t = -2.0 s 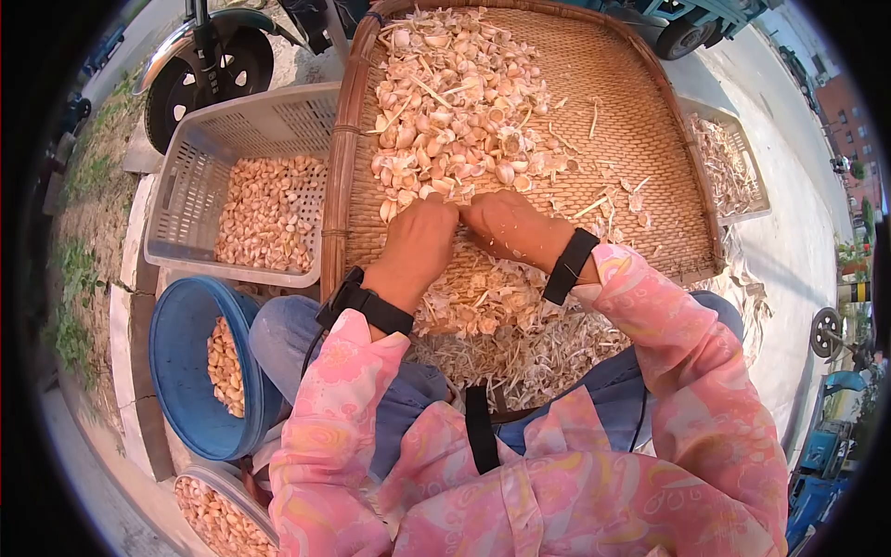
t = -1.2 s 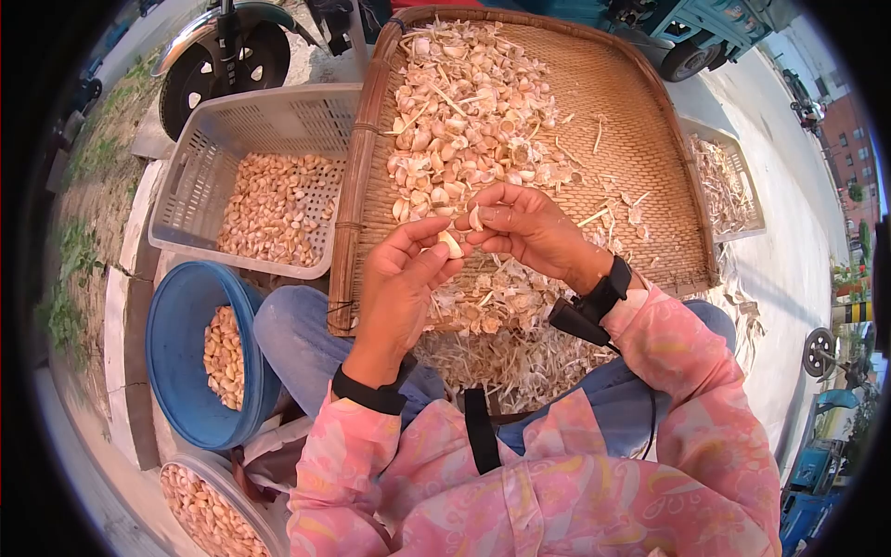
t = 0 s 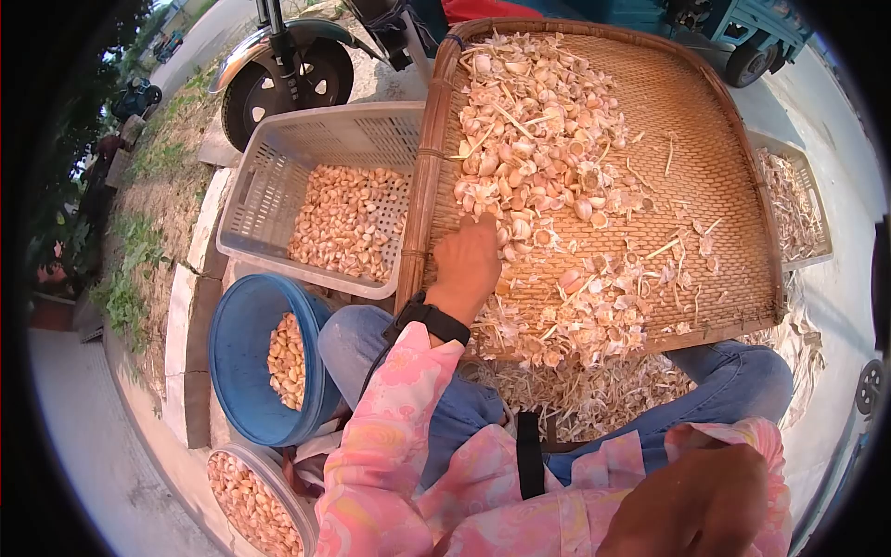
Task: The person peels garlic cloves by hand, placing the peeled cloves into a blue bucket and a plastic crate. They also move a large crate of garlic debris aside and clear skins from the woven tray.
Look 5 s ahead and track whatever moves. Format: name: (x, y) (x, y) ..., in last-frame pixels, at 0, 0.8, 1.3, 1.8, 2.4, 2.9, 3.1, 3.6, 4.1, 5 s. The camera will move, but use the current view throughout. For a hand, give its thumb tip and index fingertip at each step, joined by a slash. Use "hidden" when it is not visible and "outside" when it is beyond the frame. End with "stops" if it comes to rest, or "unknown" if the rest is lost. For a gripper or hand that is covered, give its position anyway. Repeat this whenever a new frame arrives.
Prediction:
garlic clove: (479, 348) (492, 281) (550, 302) (378, 249) hidden hidden hidden hidden hidden hidden
garlic clove: hidden hidden hidden hidden hidden (559, 256) (503, 280) hidden hidden hidden
slender garlic clove: hidden hidden hidden hidden hidden hidden hidden hidden (496, 227) (581, 248)
left hand: (480, 248)/(480, 234) (491, 286)/(496, 275) (539, 297)/(543, 286) (374, 253)/(376, 240) (513, 253)/(508, 240) (558, 263)/(557, 242) (482, 278)/(496, 261) (431, 248)/(430, 234) (467, 238)/(479, 228) unknown

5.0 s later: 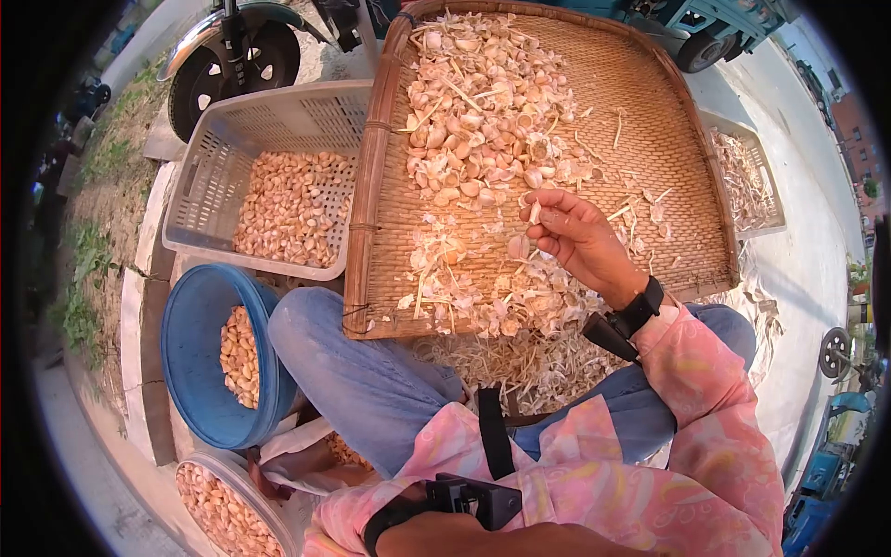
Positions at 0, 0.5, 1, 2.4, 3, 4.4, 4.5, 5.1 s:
garlic clove: hidden hidden hidden (504, 271) (345, 492) hidden hidden hidden
slender garlic clove: (535, 212) hidden hidden (512, 248) (476, 341) (501, 253) (502, 249) (518, 247)

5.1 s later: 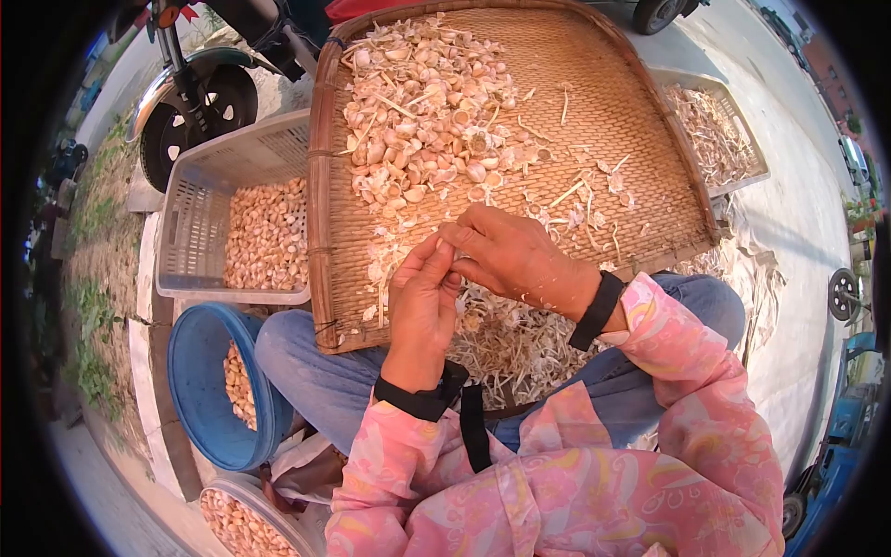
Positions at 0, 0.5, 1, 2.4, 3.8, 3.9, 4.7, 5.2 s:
slender garlic clove: (448, 246) (461, 266) (469, 252) hidden hidden hidden hidden hidden
pinkish garlic clove: hidden hidden hidden (451, 230) (441, 272) (418, 286) (396, 257) (443, 260)
left hand: (443, 247)/(442, 233) (444, 259)/(448, 249) (455, 249)/(455, 239) outside (444, 269)/(449, 258) (405, 289)/(419, 275) (399, 258)/(401, 243) (449, 256)/(444, 243)
right hand: (460, 267)/(450, 236) (471, 279)/(449, 250) (474, 255)/(458, 234) (456, 227)/(445, 228) outside outside (408, 259)/(417, 244) (489, 208)/(500, 214)

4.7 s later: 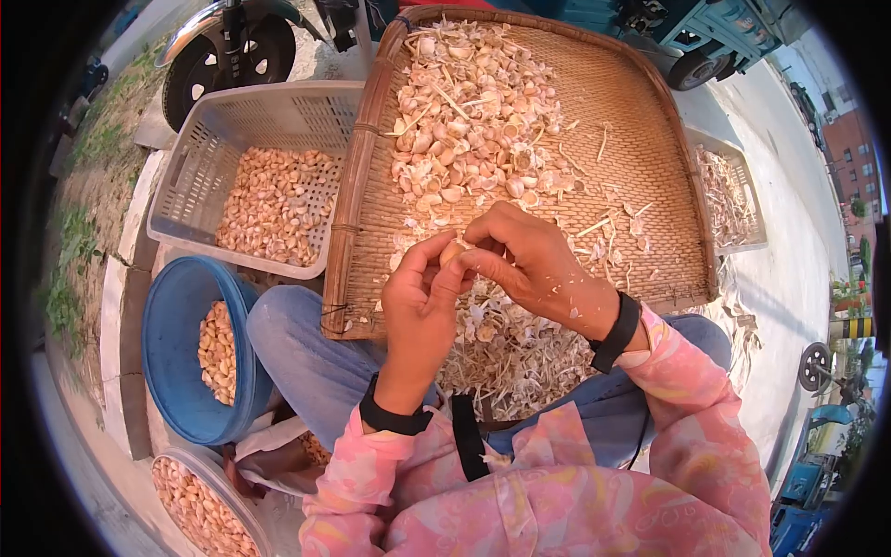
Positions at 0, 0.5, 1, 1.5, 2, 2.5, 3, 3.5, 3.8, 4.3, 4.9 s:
pinkish garlic clove: (452, 253) (496, 266) hidden hidden hidden hidden hidden hidden hidden hidden hidden
yellowish garlic clove: hidden hidden hidden hidden (523, 212) (504, 226) (504, 253) hidden hidden hidden hidden
plump garlic clove: hidden hidden hidden hidden hidden hidden hidden hidden hidden (512, 242) (589, 478)
left hand: (456, 255)/(454, 241) (505, 264)/(497, 250) (340, 196)/(328, 176) (465, 220)/(465, 203) (519, 213)/(518, 199) (508, 230)/(506, 221) (515, 266)/(508, 248) outside outside (303, 196)/(292, 170) (552, 474)/(605, 429)
right hand: (469, 259)/(477, 245) (534, 226)/(541, 234) (463, 201)/(463, 187) (495, 212)/(484, 195) (535, 212)/(523, 205) (515, 234)/(511, 224) (528, 213)/(528, 242) (470, 216)/(459, 199) (507, 248)/(495, 229) (519, 235)/(514, 227) (459, 186)/(452, 153)

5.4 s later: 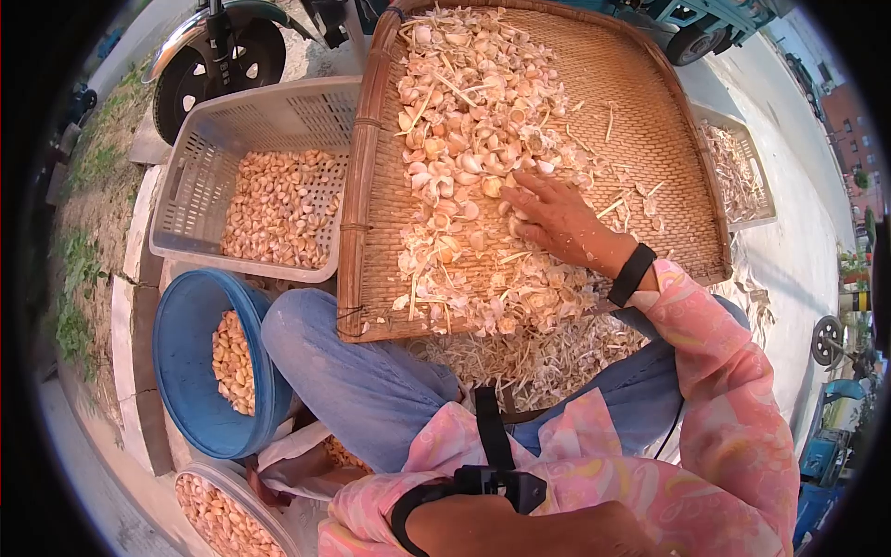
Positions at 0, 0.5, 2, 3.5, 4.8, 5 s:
small garlic clove: hidden hidden hidden hidden (517, 229) (298, 200)
left hand: outside outside (535, 268)/(544, 271) (368, 168)/(362, 149) (495, 235)/(504, 227) (299, 211)/(311, 194)
right hand: (524, 224)/(508, 190) (474, 223)/(463, 208) (555, 269)/(565, 265) (554, 215)/(553, 204) (571, 208)/(566, 198) (585, 191)/(582, 184)

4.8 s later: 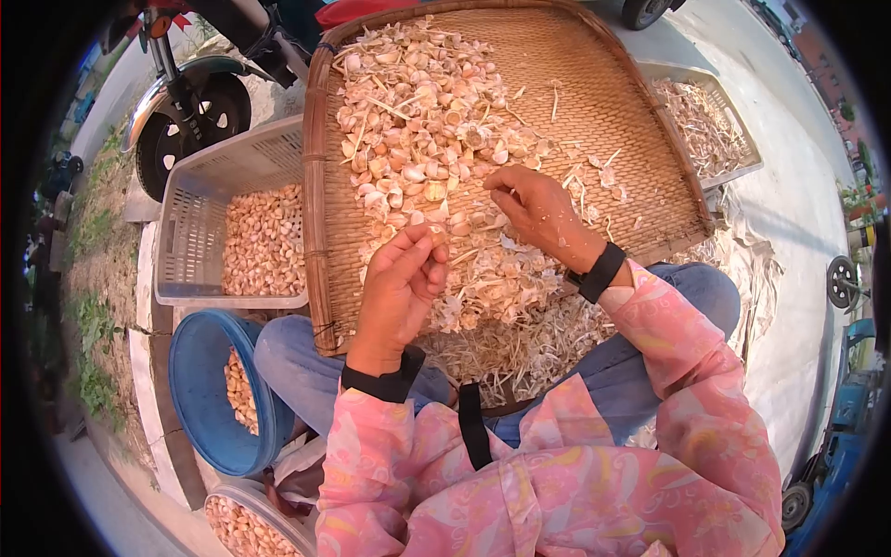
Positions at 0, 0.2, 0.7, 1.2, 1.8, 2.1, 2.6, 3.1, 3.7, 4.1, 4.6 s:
small garlic clove: (434, 230) (253, 242) hidden hidden hidden hidden hidden hidden hidden hidden hidden
small white garlic clove: hidden hidden hidden hidden (457, 197) (439, 213) (323, 213) hidden hidden hidden hidden
small garlic clove: hidden hidden hidden hidden hidden hidden hidden (442, 210) (463, 225) (327, 212) hidden
left hand: (413, 240)/(423, 230) (254, 251)/(263, 235) (490, 204)/(486, 194) (458, 215)/(457, 196) (470, 203)/(466, 194) (447, 215)/(442, 209) (336, 219)/(332, 204) (438, 223)/(438, 214) (463, 231)/(463, 223) (333, 222)/(331, 209) (431, 223)/(423, 213)
right hand: (500, 196)/(496, 188) (522, 177)/(519, 170) (535, 166)/(531, 158) (541, 155)/(533, 158) (440, 139)/(446, 141) (460, 213)/(483, 221) (508, 205)/(512, 208) (475, 219)/(475, 212) (467, 223)/(474, 221) (479, 206)/(469, 198) (469, 197)/(467, 186)

